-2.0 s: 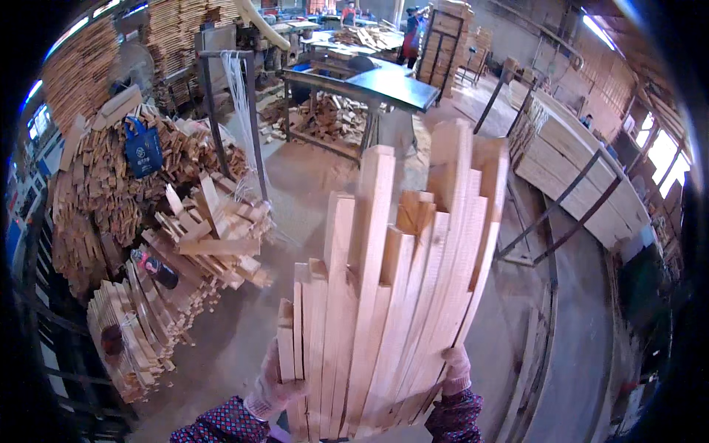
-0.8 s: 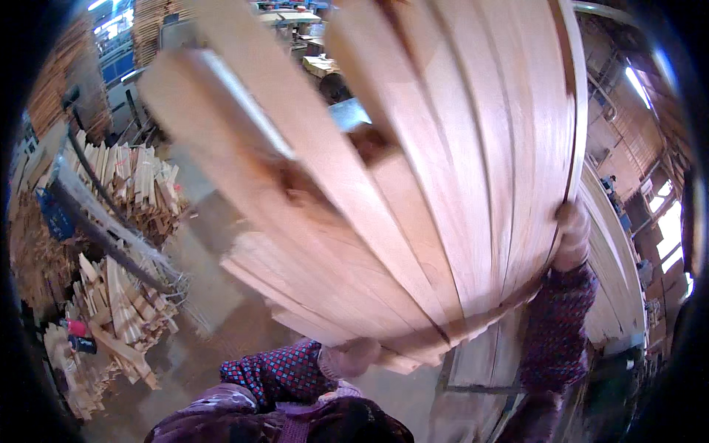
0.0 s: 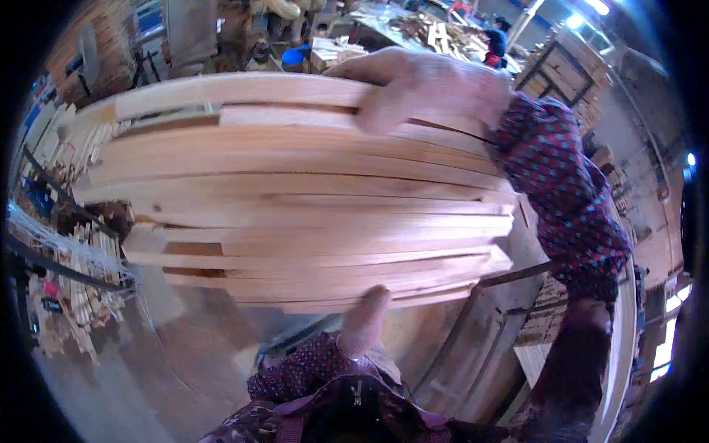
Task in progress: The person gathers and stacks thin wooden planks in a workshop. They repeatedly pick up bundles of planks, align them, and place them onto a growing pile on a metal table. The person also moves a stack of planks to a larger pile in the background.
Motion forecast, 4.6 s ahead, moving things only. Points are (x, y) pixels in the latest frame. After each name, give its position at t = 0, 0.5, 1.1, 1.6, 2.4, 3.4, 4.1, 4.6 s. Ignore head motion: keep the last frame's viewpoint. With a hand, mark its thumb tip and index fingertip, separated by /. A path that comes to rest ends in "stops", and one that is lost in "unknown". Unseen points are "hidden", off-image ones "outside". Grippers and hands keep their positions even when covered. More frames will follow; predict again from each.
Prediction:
bundle of thin wooden planks: (310, 194) (361, 235) (364, 236) (377, 236) (390, 235) (385, 248) (415, 219) (413, 219)
long wooden plank: (266, 89) (310, 185) (335, 186) (350, 189) (368, 178) (352, 190) (357, 192) (362, 190)
left hand: (380, 301)/(376, 291) (397, 276)/(383, 277) (401, 265)/(410, 270) (405, 275)/(414, 281) (345, 184)/(338, 180) (331, 198)/(321, 196) (371, 221)/(350, 185) (377, 219)/(354, 183)
right hand: (370, 120)/(326, 91) (348, 186)/(326, 179) (332, 197)/(336, 190) (336, 205)/(346, 199) (429, 282)/(421, 289) (439, 291)/(429, 297) (454, 209)/(450, 203) (442, 205)/(440, 201)

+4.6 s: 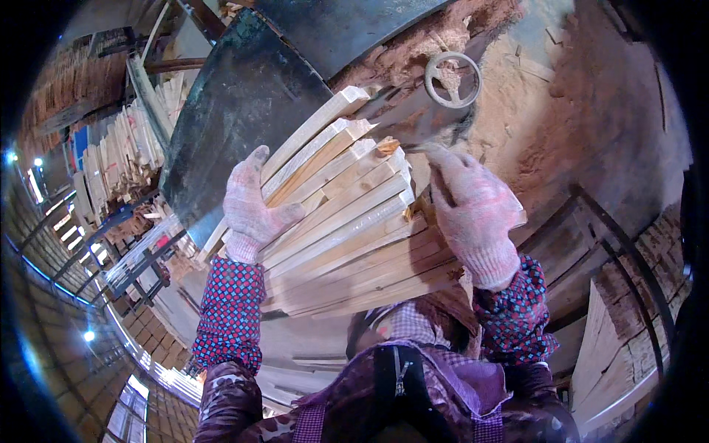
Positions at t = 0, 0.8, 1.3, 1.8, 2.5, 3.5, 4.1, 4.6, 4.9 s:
bundle of thin wooden planks: (343, 227) (342, 229) (356, 232) (352, 234) (348, 233) (345, 234) (330, 221) (342, 221) (339, 222)
long wooden plank: (277, 161) (276, 159) (274, 154) (276, 155) (274, 154) (279, 144) (272, 165) (272, 172) (276, 177)
left hand: (306, 208)/(262, 151) (307, 207)/(263, 153) (305, 205)/(259, 153) (305, 204)/(259, 151) (306, 200)/(261, 147) (296, 157)/(275, 141) (307, 152)/(283, 138) (318, 170)/(274, 138) (310, 198)/(266, 164)
right hand: (431, 179)/(432, 163) (435, 167)/(428, 146) (515, 172)/(504, 149) (445, 238)/(438, 220) (454, 216)/(452, 211) (375, 280)/(379, 292) (390, 275)/(388, 262) (508, 207)/(499, 199) outside

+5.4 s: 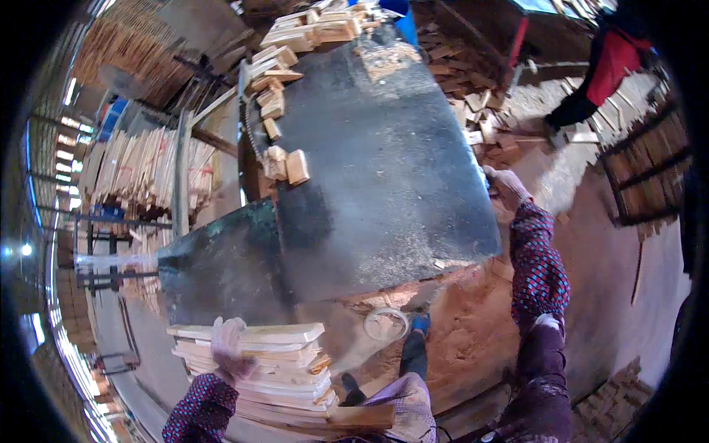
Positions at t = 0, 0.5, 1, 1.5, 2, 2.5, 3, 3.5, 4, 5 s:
bundle of thin wooden planks: (266, 377) (269, 377) (269, 361) (273, 351) (282, 348) (275, 355) (298, 376) (297, 389) (304, 388) (291, 360)
long wooden plank: (246, 331) (240, 338) (234, 322) (236, 311) (239, 295) (243, 298) (227, 319) (227, 319) (228, 319) (235, 324)
left hand: (261, 358)/(238, 324) (262, 359)/(244, 324) (276, 337)/(257, 301) (242, 320)/(244, 301) (241, 294)/(246, 286) (245, 297)/(249, 289) (229, 327)/(229, 313) (223, 331)/(225, 315) (216, 328)/(216, 318) (228, 332)/(237, 316)
right hand: (482, 172)/(479, 178) (494, 165)/(496, 168) (389, 438)/(389, 428) (284, 404)/(297, 410) (294, 398)/(303, 400) (289, 411)/(294, 413) (299, 432)/(301, 432) (289, 434)/(294, 433) (296, 437)/(300, 433) (291, 421)/(293, 419)

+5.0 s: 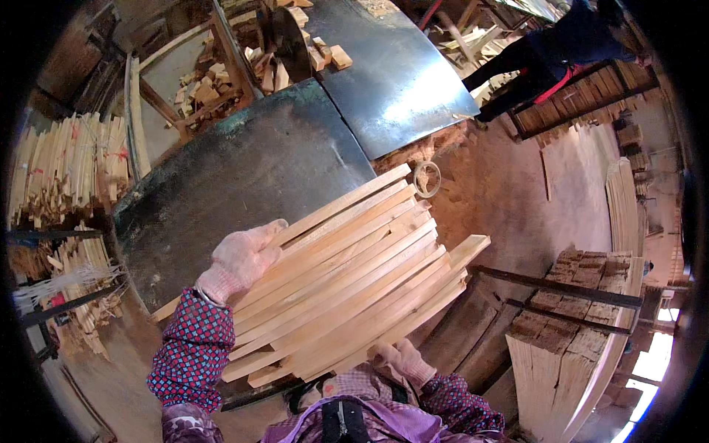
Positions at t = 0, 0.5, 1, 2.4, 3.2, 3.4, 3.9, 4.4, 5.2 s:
bundle of thin wooden planks: (332, 282) (325, 278) (317, 290) (316, 295) (345, 288) (346, 278) (337, 276) (323, 277) (316, 280)
short wooden plank: hidden hidden (327, 211) (329, 210) (453, 165) (448, 193) (397, 158) (316, 154) (314, 164)
long wooden plank: (282, 235) (274, 229) (274, 227) (265, 221) (294, 218) (281, 221) (283, 212) (279, 226) (276, 228)
left hand: (276, 251)/(280, 225) (274, 242)/(280, 220) (280, 233)/(283, 215) (277, 219)/(279, 211) (278, 237)/(283, 220) (271, 237)/(274, 217) (267, 230)/(267, 210) (277, 238)/(269, 219) (280, 238)/(271, 224)
right hand: (376, 349)/(370, 353) (370, 351)/(371, 352) (413, 190)/(410, 176) (410, 164)/(404, 156) (569, 213)/(575, 191) (551, 240)/(558, 222) (494, 186)/(496, 169) (409, 141)/(406, 127) (413, 150)/(407, 133)

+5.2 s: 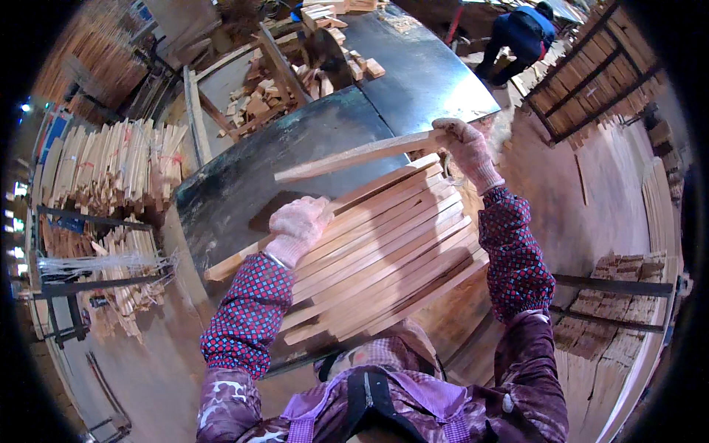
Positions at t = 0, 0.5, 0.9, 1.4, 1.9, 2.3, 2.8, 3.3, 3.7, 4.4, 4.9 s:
bundle of thin wooden planks: (360, 255) (369, 255) (371, 249) (374, 247) (375, 250) (375, 253) (375, 255) (382, 260) (387, 259) (384, 254) (384, 251)
short wooden plank: (360, 154) (403, 191) (438, 331) (411, 299) (387, 317) (390, 321) (411, 314) (421, 307) (418, 304) (419, 297) (423, 291)
long wooden plank: (327, 207) (314, 203) (318, 190) (314, 190) (318, 196) (315, 195) (312, 192) (319, 195) (346, 187) (341, 182) (339, 182)
left hand: (330, 214)/(322, 205) (324, 208)/(321, 198) (314, 199)/(310, 188) (310, 199)/(306, 187) (312, 206)/(308, 193) (309, 205)/(305, 191) (308, 199)/(306, 188) (317, 203)/(315, 199) (350, 199)/(342, 190) (347, 194)/(338, 190) (346, 194)/(337, 188)
right hand: (442, 140)/(436, 125) (521, 201)/(524, 184) (517, 293)/(520, 272) (476, 267)/(480, 248) (429, 282)/(453, 276) (432, 294)/(431, 287) (430, 304)/(426, 308) (443, 291)/(439, 294) (436, 280)/(430, 292) (433, 279)/(427, 285) (439, 267)/(428, 286)

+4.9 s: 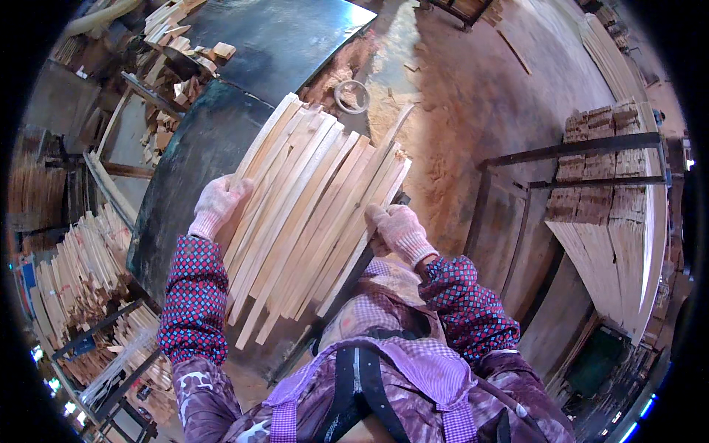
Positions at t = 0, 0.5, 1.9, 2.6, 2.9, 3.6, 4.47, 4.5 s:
bundle of thin wooden planks: (310, 216) (308, 219) (310, 221) (296, 218) (289, 214) (287, 210) (288, 202) (289, 202)
short wooden plank: (366, 238) (366, 242) (367, 244) (363, 243) (357, 238) (350, 236) (344, 230) (344, 229)
long wooden plank: (239, 175) (241, 176) (244, 180) (228, 201) (222, 202) (217, 198) (210, 196) (212, 195)
dark metal sliding saw table: (199, 166) (199, 166) (199, 166) (195, 191) (189, 187) (182, 186) (177, 180) (178, 179)
left hand: (248, 183)/(242, 180) (253, 184)/(247, 179) (259, 188)/(242, 176) (254, 197)/(224, 194) (252, 192)/(220, 192) (245, 183)/(212, 184) (240, 172)/(205, 174) (240, 172)/(204, 173)
right hand: (369, 206)/(370, 230) (350, 248)/(353, 264) (354, 248)/(368, 260) (337, 249)/(348, 270) (334, 244)/(344, 260) (326, 238)/(327, 254) (319, 234)/(326, 241) (318, 234)/(326, 240)

